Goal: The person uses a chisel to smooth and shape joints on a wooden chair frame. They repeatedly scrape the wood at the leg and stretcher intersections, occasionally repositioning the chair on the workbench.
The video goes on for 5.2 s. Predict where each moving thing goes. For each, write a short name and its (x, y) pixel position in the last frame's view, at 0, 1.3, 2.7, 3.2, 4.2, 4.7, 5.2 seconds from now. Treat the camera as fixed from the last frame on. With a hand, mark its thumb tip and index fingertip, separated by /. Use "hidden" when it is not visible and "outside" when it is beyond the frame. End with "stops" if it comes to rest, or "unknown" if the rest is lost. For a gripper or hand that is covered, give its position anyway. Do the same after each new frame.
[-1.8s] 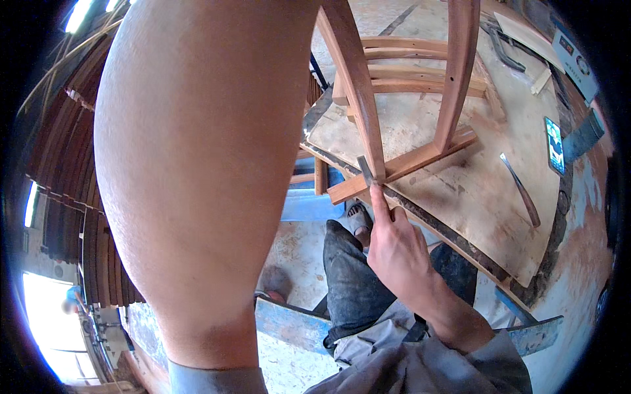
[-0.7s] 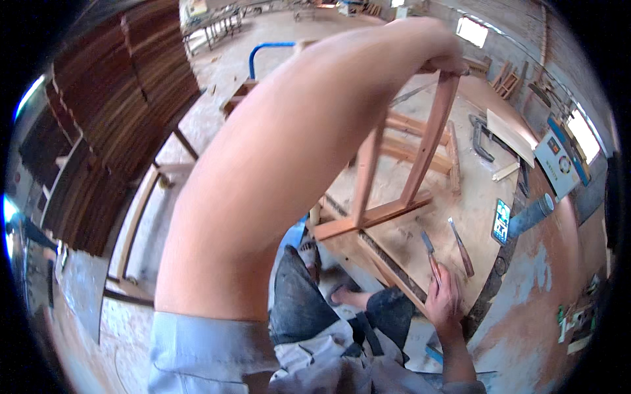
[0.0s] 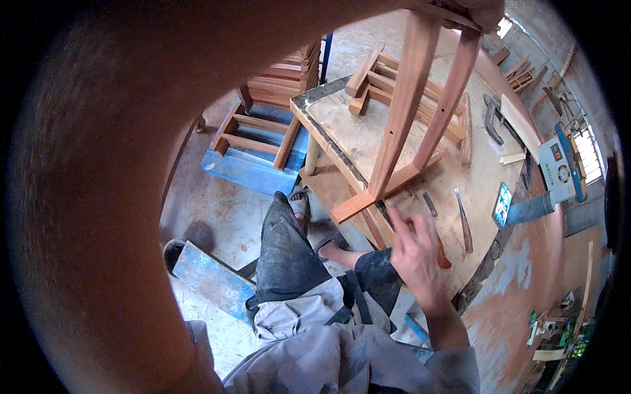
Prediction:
wooden chair side frame: (416, 116) (394, 121) (433, 133) (435, 123) (432, 123) (427, 126) (428, 127)
straight chisel with dark handle: (463, 222) (463, 222) (458, 216) (401, 252) (386, 231) stops
left hand: (462, 17)/(428, 18) (429, 4)/(418, 24) (455, 27)/(430, 35) (450, 29)/(426, 35) (452, 35)/(426, 37) (454, 39)/(426, 40) (458, 42)/(430, 41)
right hand: (391, 234)/(393, 205) (390, 233)/(380, 207) (457, 232)/(466, 217) (402, 274)/(398, 245) (388, 261)/(383, 230) stops

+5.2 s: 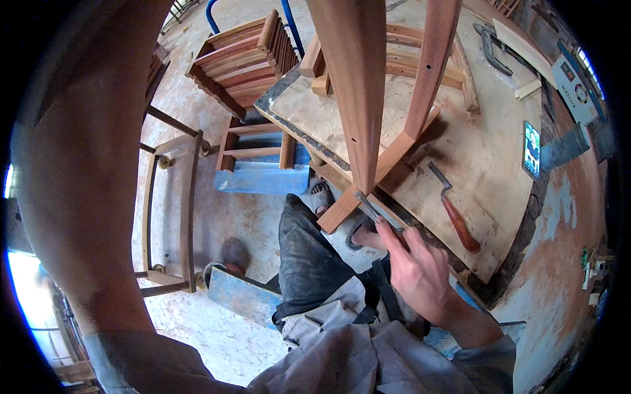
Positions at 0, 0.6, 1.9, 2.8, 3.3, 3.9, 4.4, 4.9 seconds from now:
wooden chair side frame: (385, 87) (381, 80) (139, 203) (233, 147) (250, 141) stops
straight chisel with dark handle: (385, 222) (383, 217) (505, 195) hidden hidden hidden hidden hidden
left hand: outside outside (45, 139)/(89, 123) (278, 143)/(269, 144) (292, 133)/(286, 135) (295, 132)/(290, 129) (294, 141)/(289, 139) (292, 139)/(290, 139)
right hand: (399, 254)/(384, 221) (396, 252)/(381, 220) (500, 211)/(513, 187) (518, 218)/(531, 202) unknown

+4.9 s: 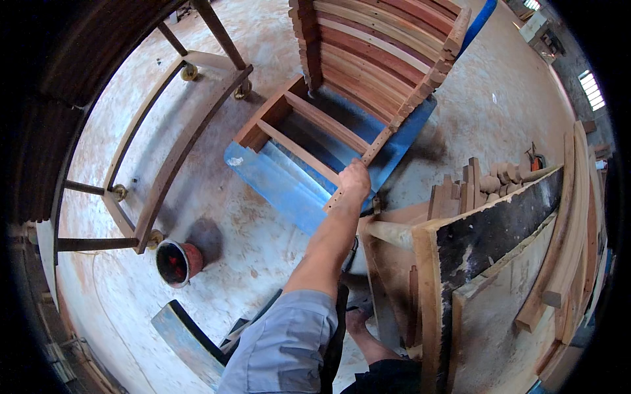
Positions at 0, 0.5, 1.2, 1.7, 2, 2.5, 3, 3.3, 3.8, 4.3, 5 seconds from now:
wooden chair side frame: (311, 141) (368, 274) stops
left hand: (359, 169)/(355, 166) (346, 179)/(343, 159) (534, 174)/(507, 165) unknown

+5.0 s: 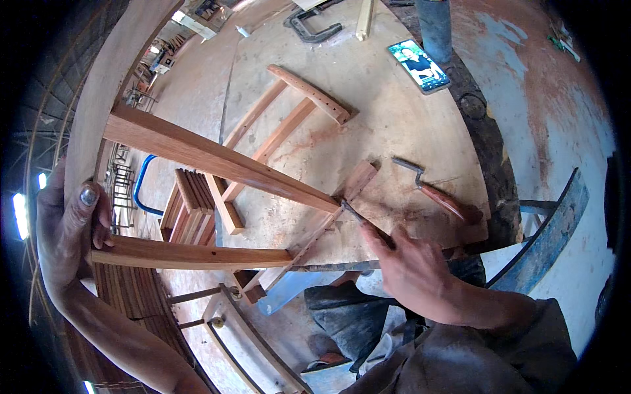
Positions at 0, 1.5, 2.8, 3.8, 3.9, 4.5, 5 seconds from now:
wooden chair side frame: (202, 202) (183, 229) (197, 222) (197, 204) (198, 204) (200, 205) (196, 212)
straight chisel with dark handle: (370, 227) (348, 230) (331, 214) (310, 254) (310, 254) (316, 258) (309, 255)
left hand: (92, 182)/(95, 165) (89, 136)/(107, 152) (99, 135)/(115, 150) (99, 150)/(98, 150) (98, 150)/(98, 150) (93, 151)/(97, 148) (104, 115)/(113, 141)
right hand: (387, 260)/(369, 222) (380, 257)/(355, 225) (355, 238)/(337, 214) (336, 275)/(312, 252) (338, 277)/(315, 254) (334, 276)/(316, 255) (340, 273)/(314, 252)

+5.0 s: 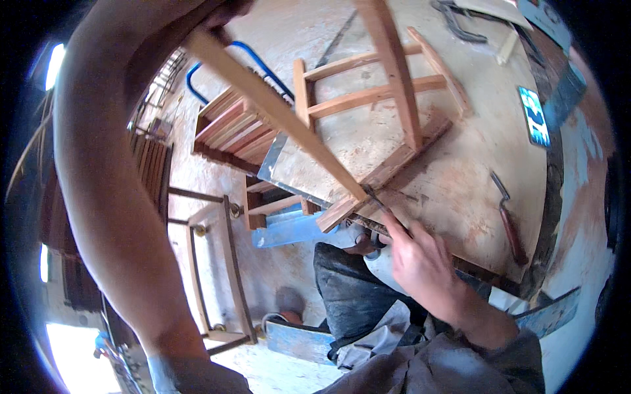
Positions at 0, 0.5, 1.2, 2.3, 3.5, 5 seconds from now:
wooden chair side frame: (335, 98) (325, 99) (332, 88) (351, 83) (343, 86) (339, 79)
bent scraper with reddish wooden handle: (508, 220) (508, 220) (508, 220) (508, 220) (508, 210) (454, 184)
straight chisel with dark handle: (387, 212) (372, 221) (458, 206) (457, 155) stops
right hand: (400, 244)/(388, 212) (389, 255)/(379, 225) (464, 232)/(470, 207) (540, 145)/(540, 117) (502, 224)/(512, 216) (458, 202)/(447, 174)

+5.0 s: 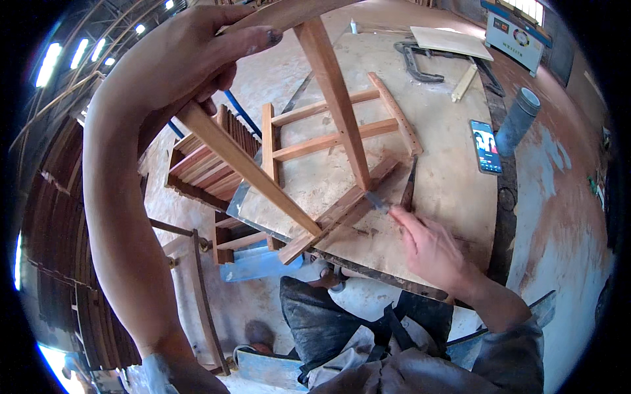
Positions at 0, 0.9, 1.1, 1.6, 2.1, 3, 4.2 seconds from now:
wooden chair side frame: (294, 138) (284, 148) (290, 144) (286, 151) (284, 158) (297, 164) (295, 140)
bent scraper with reddish wooden handle: (399, 217) (373, 210) (382, 212) (341, 251) (335, 244) (310, 249) (373, 206)
left hand: (278, 38)/(244, 39) (301, 39)/(247, 33) (304, 15)/(258, 42) (289, 24)/(247, 49) (306, 38)/(256, 40) (295, 41)/(260, 40) (309, 26)/(255, 39)
right hand: (406, 231)/(395, 208) (391, 223)/(376, 200) (397, 228)/(384, 205) (353, 267)/(344, 241) (347, 268)/(340, 232) (336, 271)/(319, 238) (389, 217)/(375, 194)

